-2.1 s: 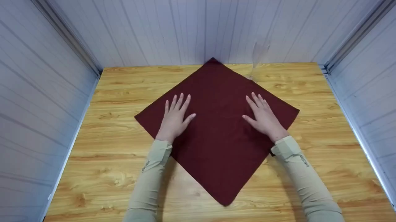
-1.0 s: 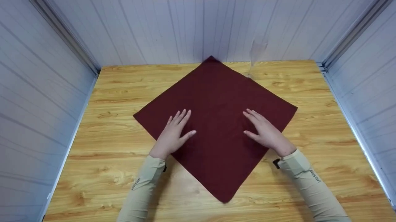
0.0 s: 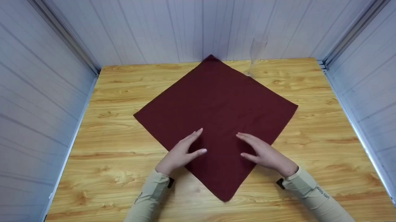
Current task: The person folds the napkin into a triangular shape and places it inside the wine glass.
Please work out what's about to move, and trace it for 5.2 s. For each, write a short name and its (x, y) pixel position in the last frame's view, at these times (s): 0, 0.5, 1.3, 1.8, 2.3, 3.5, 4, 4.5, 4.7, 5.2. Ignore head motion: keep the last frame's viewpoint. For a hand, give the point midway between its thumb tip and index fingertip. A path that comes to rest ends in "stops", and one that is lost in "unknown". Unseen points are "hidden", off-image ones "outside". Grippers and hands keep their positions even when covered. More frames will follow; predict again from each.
left hand: (202, 139) (206, 148) (211, 166) (210, 167) (210, 167) (209, 168) (208, 164) (205, 159) (205, 156) (205, 153)
right hand: (237, 144) (235, 153) (236, 167) (237, 167) (235, 168) (234, 159) (235, 154) stops

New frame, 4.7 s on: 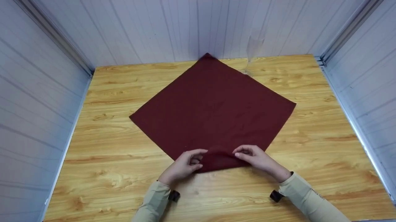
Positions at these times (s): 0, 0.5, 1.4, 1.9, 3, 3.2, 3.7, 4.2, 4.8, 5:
left hand: (204, 157) (203, 154) (198, 130) (196, 121) (195, 125) (195, 128) (195, 135) (192, 140) (192, 130) (192, 125)
right hand: (232, 154) (233, 153) (233, 129) (231, 119) (230, 122) (230, 126) (231, 133) (232, 135) (233, 125) (233, 120)

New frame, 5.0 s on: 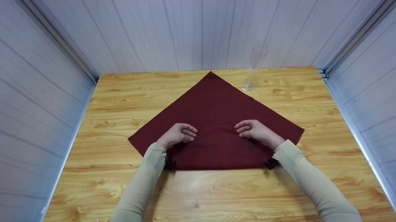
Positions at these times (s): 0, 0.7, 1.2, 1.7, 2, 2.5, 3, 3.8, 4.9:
left hand: (193, 135) (192, 122) (193, 123) (194, 123) (193, 123) (193, 128) (195, 134) (196, 124) (194, 115)
right hand: (235, 131) (231, 116) (225, 112) (224, 108) (225, 111) (227, 119) (229, 124) (230, 118) (232, 111)

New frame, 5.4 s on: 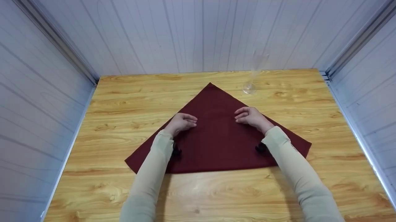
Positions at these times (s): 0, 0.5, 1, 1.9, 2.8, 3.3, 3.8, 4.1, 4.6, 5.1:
burgundy cloth napkin: (217, 137) (217, 137) (216, 134) (216, 133) (217, 150) stops
left hand: (195, 122) (191, 125) (189, 114) (188, 111) (186, 126) stops
right hand: (234, 116) (236, 120) (234, 109) (235, 107) (234, 118) (222, 108) (217, 107) (216, 104) (215, 101) (217, 105)

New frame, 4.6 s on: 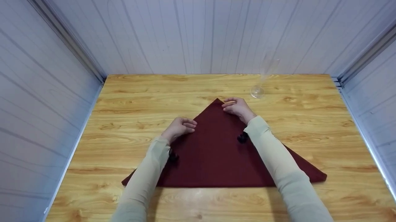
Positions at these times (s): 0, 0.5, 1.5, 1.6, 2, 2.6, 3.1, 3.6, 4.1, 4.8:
left hand: (193, 126) (193, 126) (190, 126) (190, 125) (190, 123) (185, 128) (182, 128) (183, 126) (180, 128) (178, 128)
right hand: (222, 104) (223, 108) (221, 102) (221, 101) (224, 103) (243, 118) (251, 121) (253, 119) (255, 120) (256, 121)

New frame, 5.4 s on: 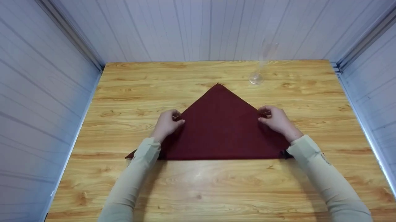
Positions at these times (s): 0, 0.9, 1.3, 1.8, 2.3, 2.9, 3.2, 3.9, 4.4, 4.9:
burgundy cloth napkin: (222, 133) (221, 130) (222, 121) stops
left hand: (181, 118) (197, 137) unknown
right hand: (256, 114) (245, 134) (244, 126) (237, 132) (216, 148) (226, 147) (246, 143) (289, 139) (268, 136) (239, 135)

